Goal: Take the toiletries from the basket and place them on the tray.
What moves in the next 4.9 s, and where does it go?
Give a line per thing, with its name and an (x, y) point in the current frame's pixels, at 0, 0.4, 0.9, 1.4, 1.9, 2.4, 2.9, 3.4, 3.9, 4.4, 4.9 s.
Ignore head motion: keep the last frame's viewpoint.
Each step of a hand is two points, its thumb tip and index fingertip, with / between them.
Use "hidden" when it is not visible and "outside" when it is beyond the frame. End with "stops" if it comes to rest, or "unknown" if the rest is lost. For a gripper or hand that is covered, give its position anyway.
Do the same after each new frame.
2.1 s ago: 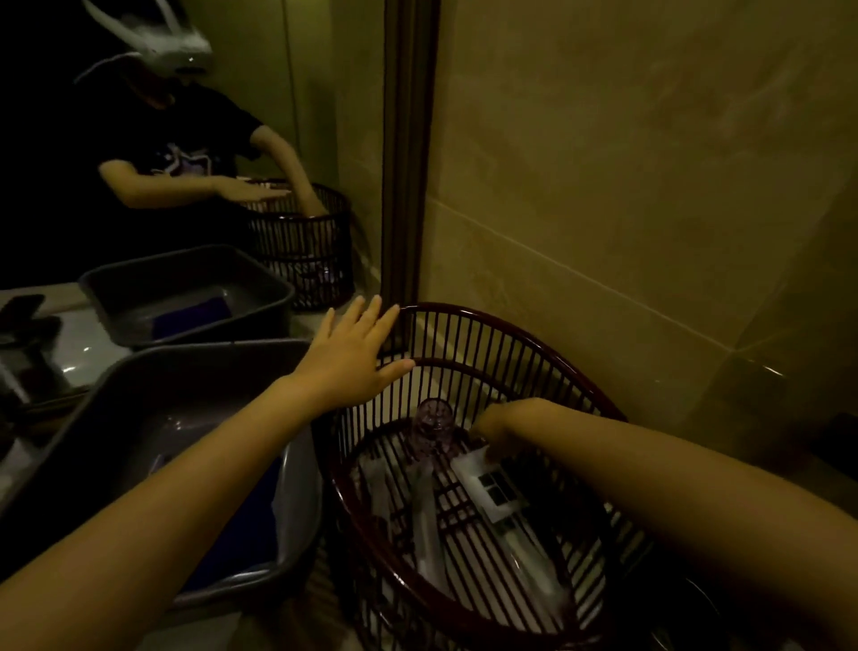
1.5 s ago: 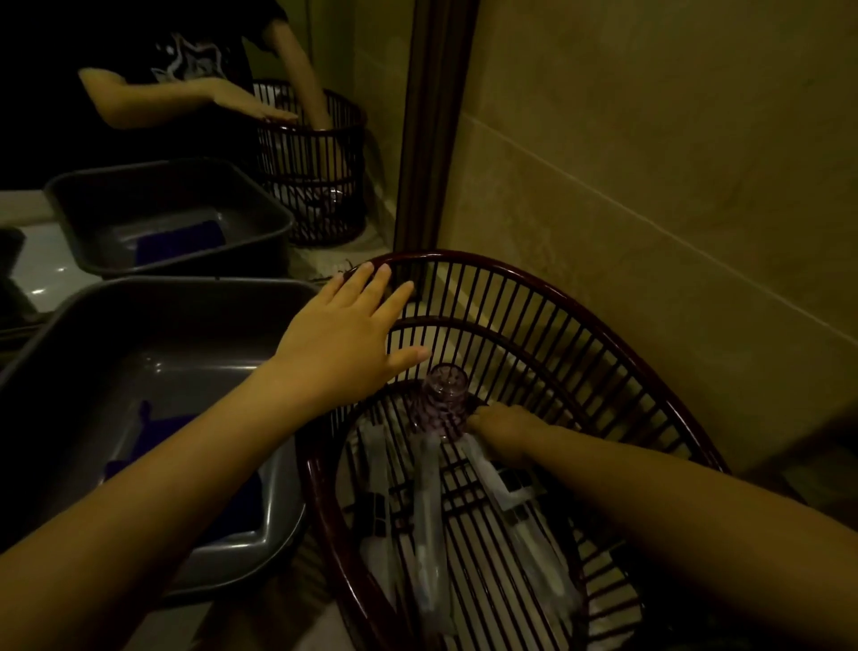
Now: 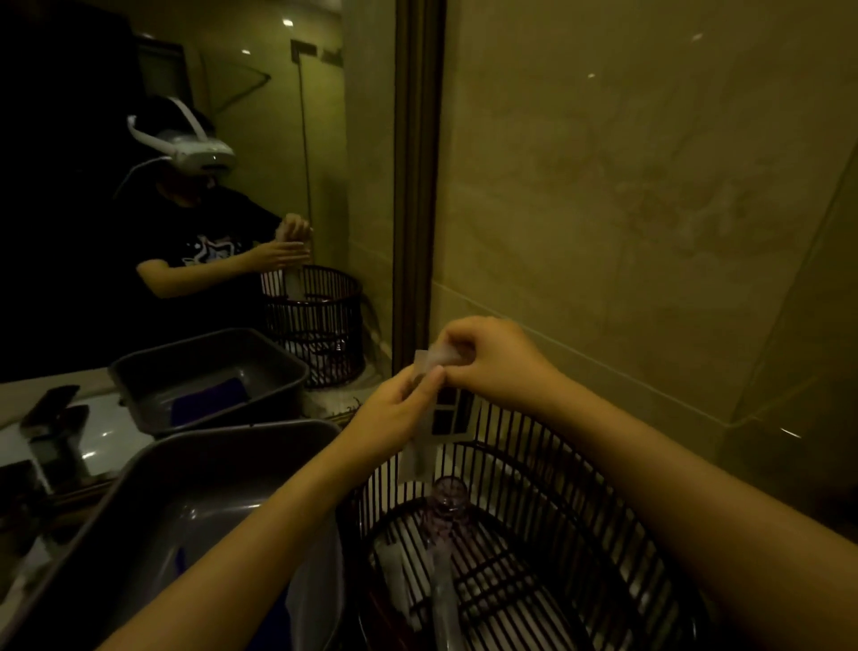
small square white sachet: (449, 400) (397, 394) (367, 395) (348, 409) (348, 408) (218, 392) outside hidden hidden outside outside
long white comb packet: (418, 436) (401, 478) (407, 475) (395, 482) (392, 479) (289, 487) hidden hidden hidden outside outside
purple glass cup: (449, 507) (449, 507) (449, 507) (452, 505) (447, 480) (381, 383) outside hidden outside outside outside
left hand: (439, 367)/(460, 367) (370, 361)/(396, 370) (359, 349)/(367, 369) (335, 362)/(349, 382) (340, 361)/(352, 383) (203, 313)/(239, 336) outside unknown
right hand: (425, 366)/(434, 365) (450, 385)/(441, 331) (472, 517)/(482, 476) (437, 538)/(454, 486) (433, 498)/(444, 454) (363, 403)/(369, 343) outside unknown

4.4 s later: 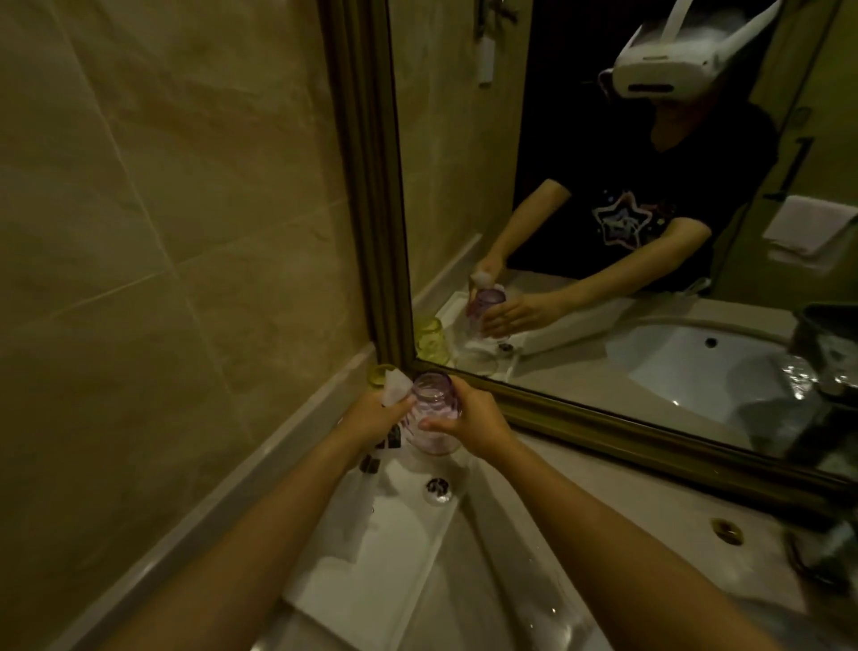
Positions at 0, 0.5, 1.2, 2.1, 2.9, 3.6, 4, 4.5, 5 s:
small square white sachet: (394, 413) (399, 417) (397, 417) (352, 464) (389, 567) (383, 579) stops
long white comb packet: (365, 477) (374, 460) (368, 461) (267, 560) (279, 639) (305, 555) (357, 499) (361, 515) (357, 535)
left hand: (414, 393)/(416, 399) (420, 397)/(421, 402) (418, 395)/(418, 404) (362, 482)/(369, 470) (347, 536)/(344, 564) (359, 449)/(381, 453) (328, 539)/(352, 518) (335, 566)/(343, 529) (386, 500)/(380, 463)
right hand: (417, 425)/(436, 381) (424, 424)/(443, 387) (426, 430)/(449, 382) (398, 421)/(399, 433) (415, 511)/(419, 509) (381, 432)/(380, 433) (410, 414)/(411, 422) (411, 453)/(412, 447) (424, 469)/(454, 437)

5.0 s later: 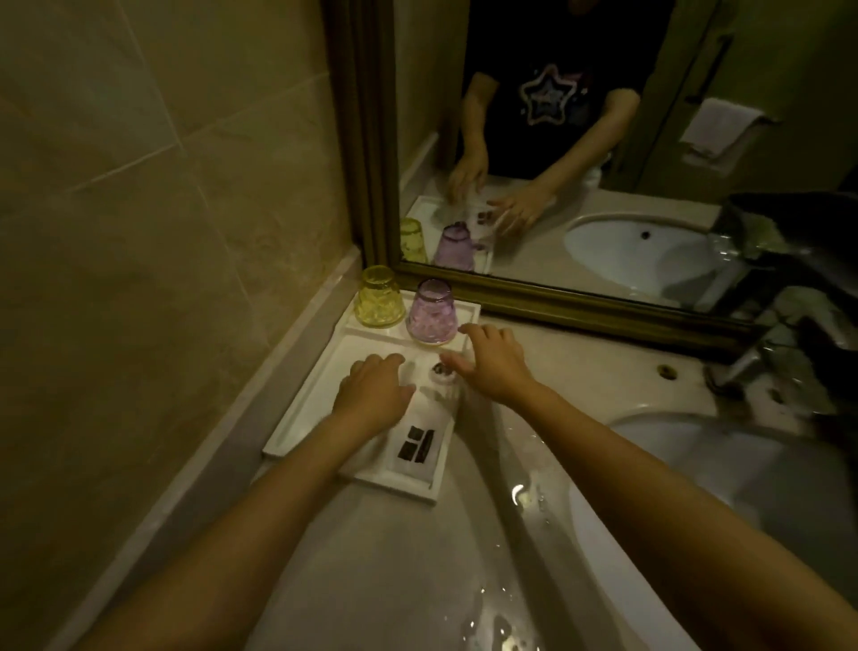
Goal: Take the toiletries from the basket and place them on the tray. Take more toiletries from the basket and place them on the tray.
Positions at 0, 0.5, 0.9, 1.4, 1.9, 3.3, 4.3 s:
left hand: (413, 381)/(398, 353) (710, 433)/(689, 392) outside unknown
right hand: (440, 353)/(459, 325) (758, 465)/(760, 405) outside unknown

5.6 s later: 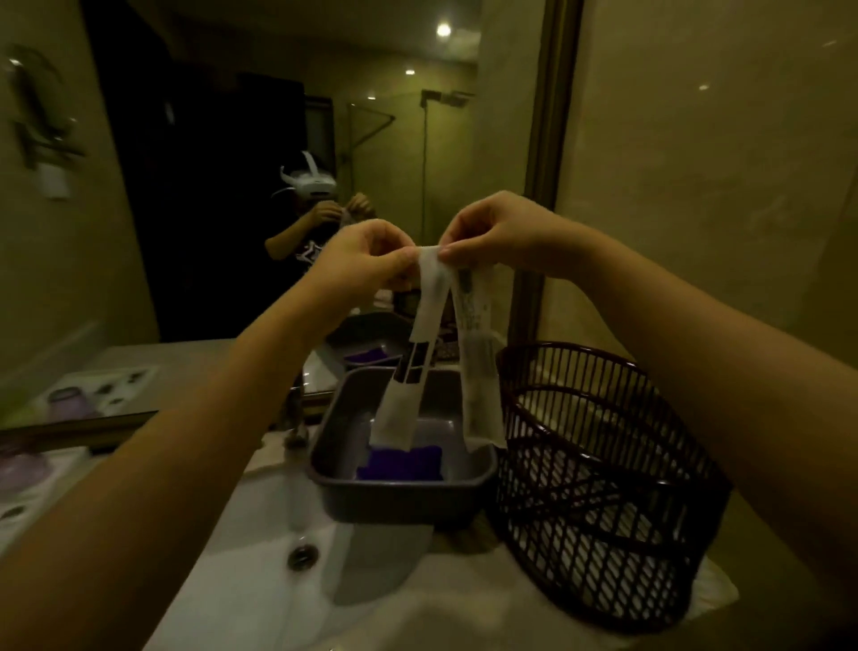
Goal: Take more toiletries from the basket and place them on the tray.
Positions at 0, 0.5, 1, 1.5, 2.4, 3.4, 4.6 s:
wrapped toothbrush packet: (413, 352) (89, 427) outside outside outside stops
wrapped toothbrush packet: (480, 357) (48, 437) outside outside outside outside outside
left hand: (422, 247)/(420, 249) (84, 372)/(122, 364) outside outside outside outside outside
right hand: (439, 251)/(439, 255) (115, 311)/(121, 317) outside outside outside outside outside

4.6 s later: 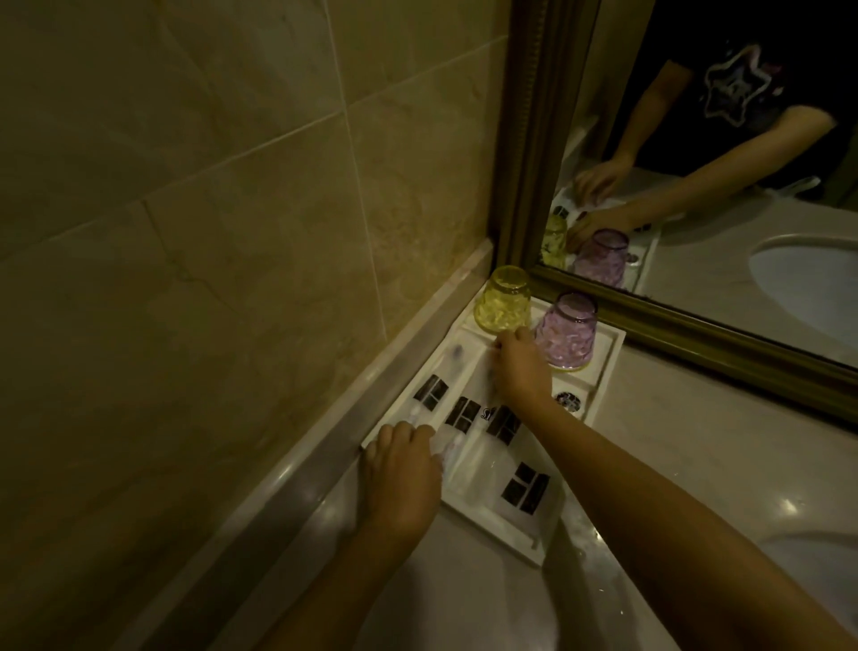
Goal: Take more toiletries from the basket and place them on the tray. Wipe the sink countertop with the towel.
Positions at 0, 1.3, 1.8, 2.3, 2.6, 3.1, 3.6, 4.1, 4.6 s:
left hand: (442, 442)/(433, 421) outside outside outside outside outside outside outside outside
right hand: (500, 355)/(502, 344) outside unknown

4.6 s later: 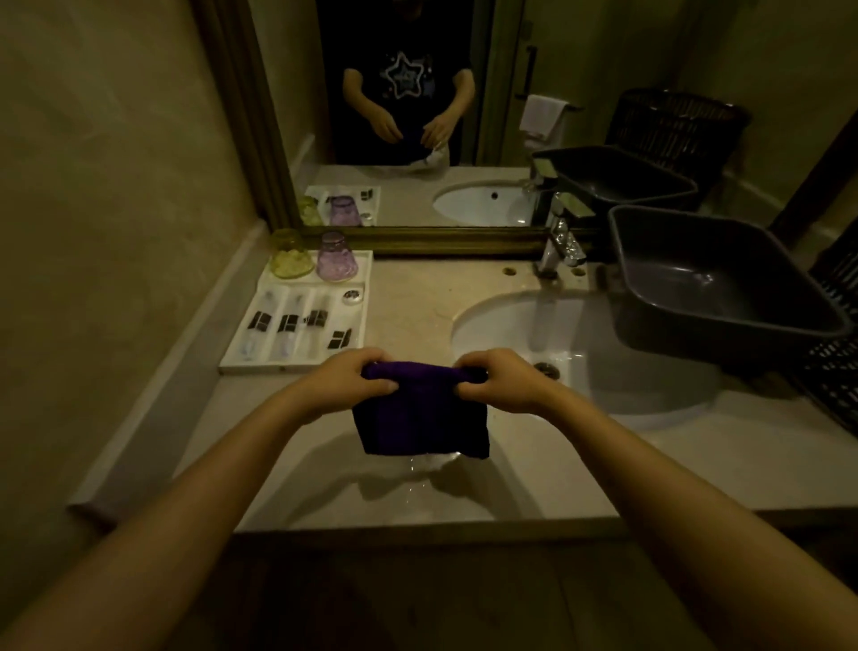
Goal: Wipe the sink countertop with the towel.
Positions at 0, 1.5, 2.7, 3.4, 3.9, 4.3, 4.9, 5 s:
purple towel: (422, 408) (409, 389) (413, 361) (380, 459) (399, 480) (440, 415) (417, 330) (418, 327)
left hand: (398, 381)/(402, 376) (330, 413)/(311, 387) (340, 405)/(333, 377) (305, 425)/(296, 394) (316, 426)/(298, 396) (373, 387)/(349, 365) stops
right hand: (456, 385)/(447, 381) (386, 393)/(387, 365) (390, 366)/(388, 341) (352, 460)/(360, 420) (371, 491)/(372, 447) (416, 419)/(416, 386) (396, 336)/(391, 315) (397, 331)/(392, 311)

